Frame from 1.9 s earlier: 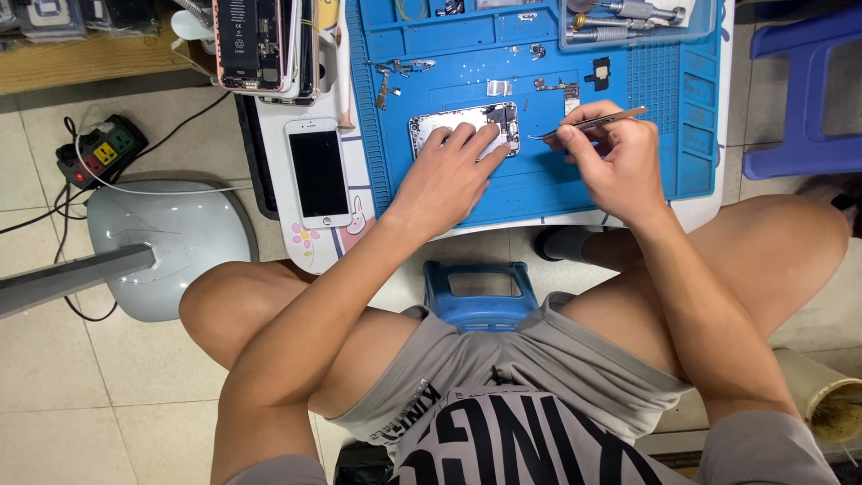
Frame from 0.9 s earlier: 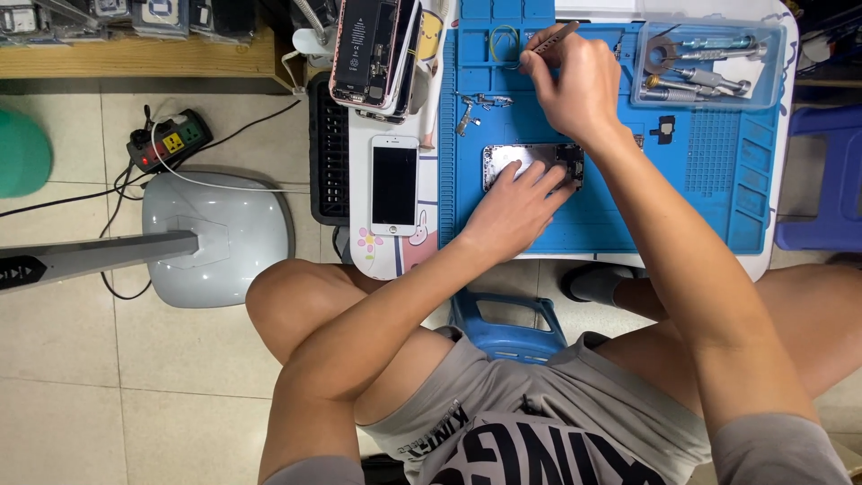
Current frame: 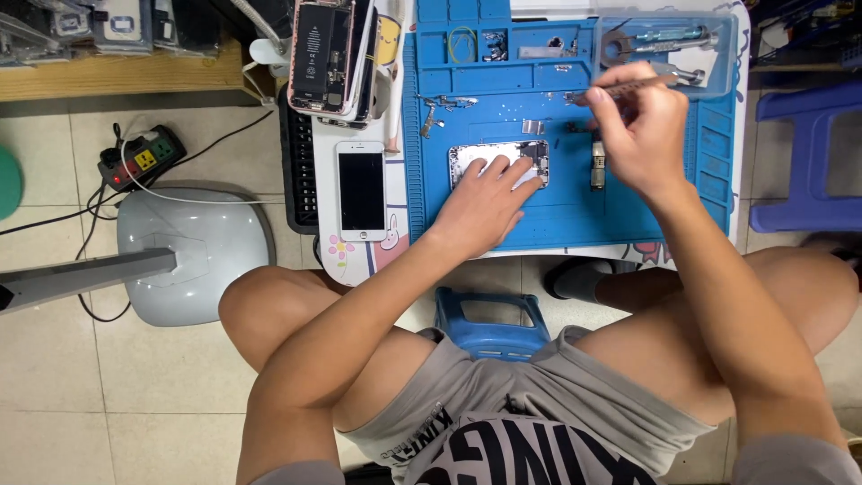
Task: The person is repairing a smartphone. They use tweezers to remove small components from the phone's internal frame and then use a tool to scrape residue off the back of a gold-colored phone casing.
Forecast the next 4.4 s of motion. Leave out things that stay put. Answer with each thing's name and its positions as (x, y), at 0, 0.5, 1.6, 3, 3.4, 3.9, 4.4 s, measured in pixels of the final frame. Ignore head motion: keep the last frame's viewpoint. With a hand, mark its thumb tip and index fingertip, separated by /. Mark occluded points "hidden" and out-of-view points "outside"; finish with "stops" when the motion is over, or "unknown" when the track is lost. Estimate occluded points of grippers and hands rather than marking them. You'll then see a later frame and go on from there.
metal tweezers: (625, 88) (653, 156) (606, 166) (597, 173) (594, 176) (592, 177) (612, 168)
left hand: (521, 212)/(539, 177) (527, 213)/(541, 186) (516, 208)/(534, 186) (515, 211)/(533, 183) (512, 205)/(533, 186) (510, 199)/(532, 187) (510, 198)/(534, 188)
right hand: (592, 87)/(595, 88) (624, 154)/(625, 154) (594, 165)/(593, 163) (573, 177)/(568, 178) (571, 179)/(566, 179) (570, 182)/(568, 180) (584, 172)/(582, 174)

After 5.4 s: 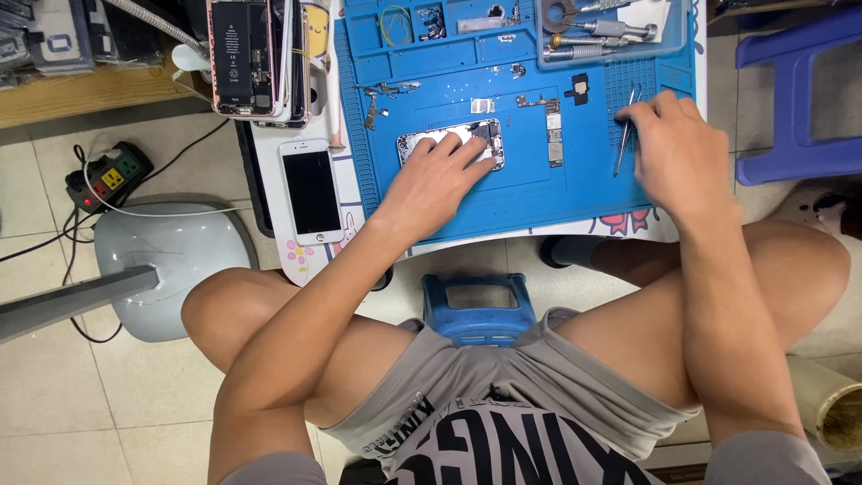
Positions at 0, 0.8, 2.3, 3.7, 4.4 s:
silver precision screwdriver: (609, 28) (609, 25) (527, 149) (513, 160) (494, 157)
right hand: (655, 144)/(625, 115) (615, 32)/(621, 13) (516, 159)/(514, 146) (502, 161)/(500, 134) (498, 151)/(487, 138)

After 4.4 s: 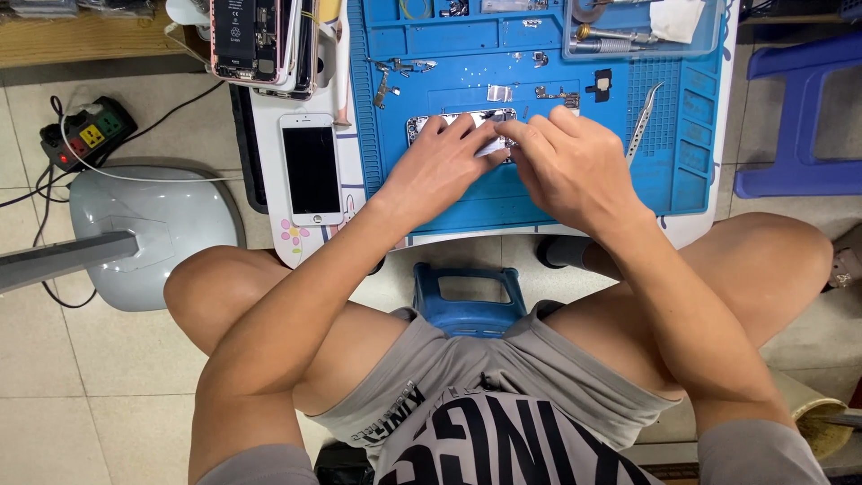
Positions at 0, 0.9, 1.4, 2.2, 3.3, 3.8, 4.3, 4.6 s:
silver precision screwdriver: (516, 151) (515, 149) (510, 147) (509, 150) (645, 23) (632, 42) stops
left hand: (483, 156)/(497, 159) (481, 159)/(497, 159) (477, 163)/(492, 159) (483, 158)/(491, 163) (457, 166)/(496, 157) (445, 150)/(431, 153) (357, 148)/(328, 168) (341, 143)/(331, 146)
right hand: (517, 144)/(507, 129) (521, 146)/(513, 129) (510, 146)/(507, 136) (509, 146)/(510, 138) (668, 25)/(663, 14) (563, 126)/(562, 120) (501, 198)/(472, 182) (489, 177)/(459, 169)

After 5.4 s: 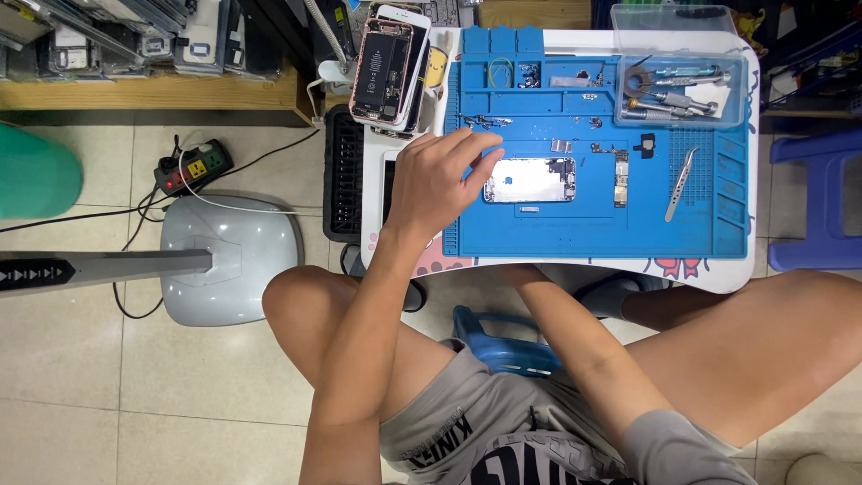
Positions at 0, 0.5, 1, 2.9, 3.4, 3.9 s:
gold tin tray of screws: hidden hidden (572, 333) (578, 436) (587, 440) (573, 428)
dark tin lid with round window: hidden hidden (574, 323) (578, 432) (587, 436) (574, 424)
left hand: (501, 151)/(503, 145) (536, 160)/(536, 150) (546, 141)/(557, 143) unknown
right hand: (508, 214)/(487, 226) (511, 232)/(503, 254) (614, 309)/(600, 312) (514, 368)/(549, 357) (531, 383)/(554, 371) (539, 364)/(565, 355)

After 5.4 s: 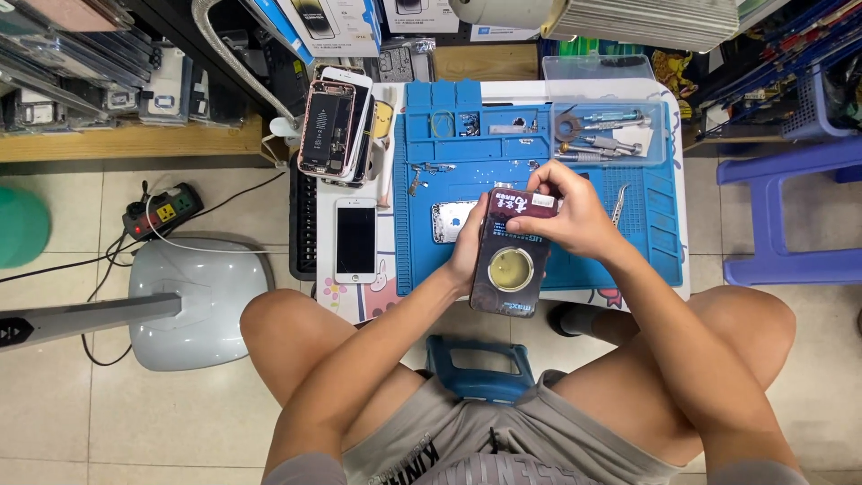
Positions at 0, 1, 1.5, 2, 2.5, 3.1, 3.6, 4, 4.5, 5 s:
metal tweezers: (618, 207) (618, 207) (618, 207) (618, 207) (618, 207) (618, 207) (616, 219) (618, 228) (619, 237) (640, 213)
gold tin tray of screws: (509, 259) (484, 212) (481, 204) (485, 205) (485, 216) (481, 226) stops
dark tin lid with round window: (513, 253) (524, 197) (532, 203) hidden hidden hidden hidden hidden hidden hidden
left hand: (486, 198)/(538, 208) (455, 170)/(500, 164) (446, 173)/(449, 155) (455, 166)/(456, 141) (459, 173)/(465, 156) (466, 188)/(470, 165) (458, 186)/(476, 164) (453, 187)/(475, 169) stops
right hand: (510, 228)/(529, 194) (514, 256)/(542, 193) (566, 245)/(516, 216) (527, 224)/(497, 206) (520, 228)/(489, 223) (548, 223)/(525, 229) (626, 230)/(611, 219) (624, 230)/(617, 222) (633, 232)/(621, 229) (637, 220)/(642, 211)

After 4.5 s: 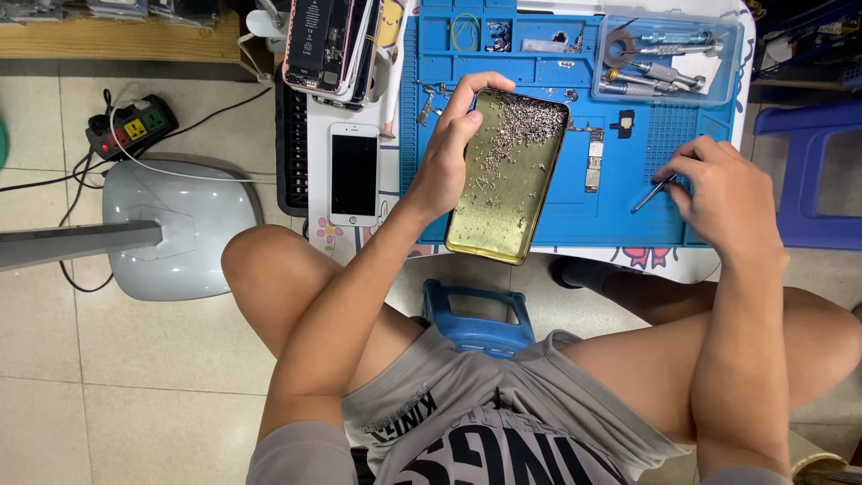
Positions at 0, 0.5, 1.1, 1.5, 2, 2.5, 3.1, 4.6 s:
metal tweezers: (657, 190) (687, 164) (621, 202) (587, 212) (609, 194) (612, 195) (612, 207) (613, 206)
gold tin tray of screws: (508, 176) (504, 175) (517, 191) (518, 190) (523, 193) (523, 198) (521, 192) (518, 192)
left hand: (478, 115)/(511, 93) (478, 114)/(508, 93) (497, 133)/(526, 116) (499, 133)/(528, 115) (502, 138)/(534, 118) (511, 144)/(538, 111) (517, 151)/(528, 109) (508, 153)/(522, 111)
right hand: (674, 185)/(661, 181) (684, 172)/(691, 162) (593, 205)/(610, 195) (557, 209)/(562, 205) (586, 178)/(589, 182) (584, 169)/(585, 177) (580, 187)/(584, 195) (576, 189)/(583, 193)

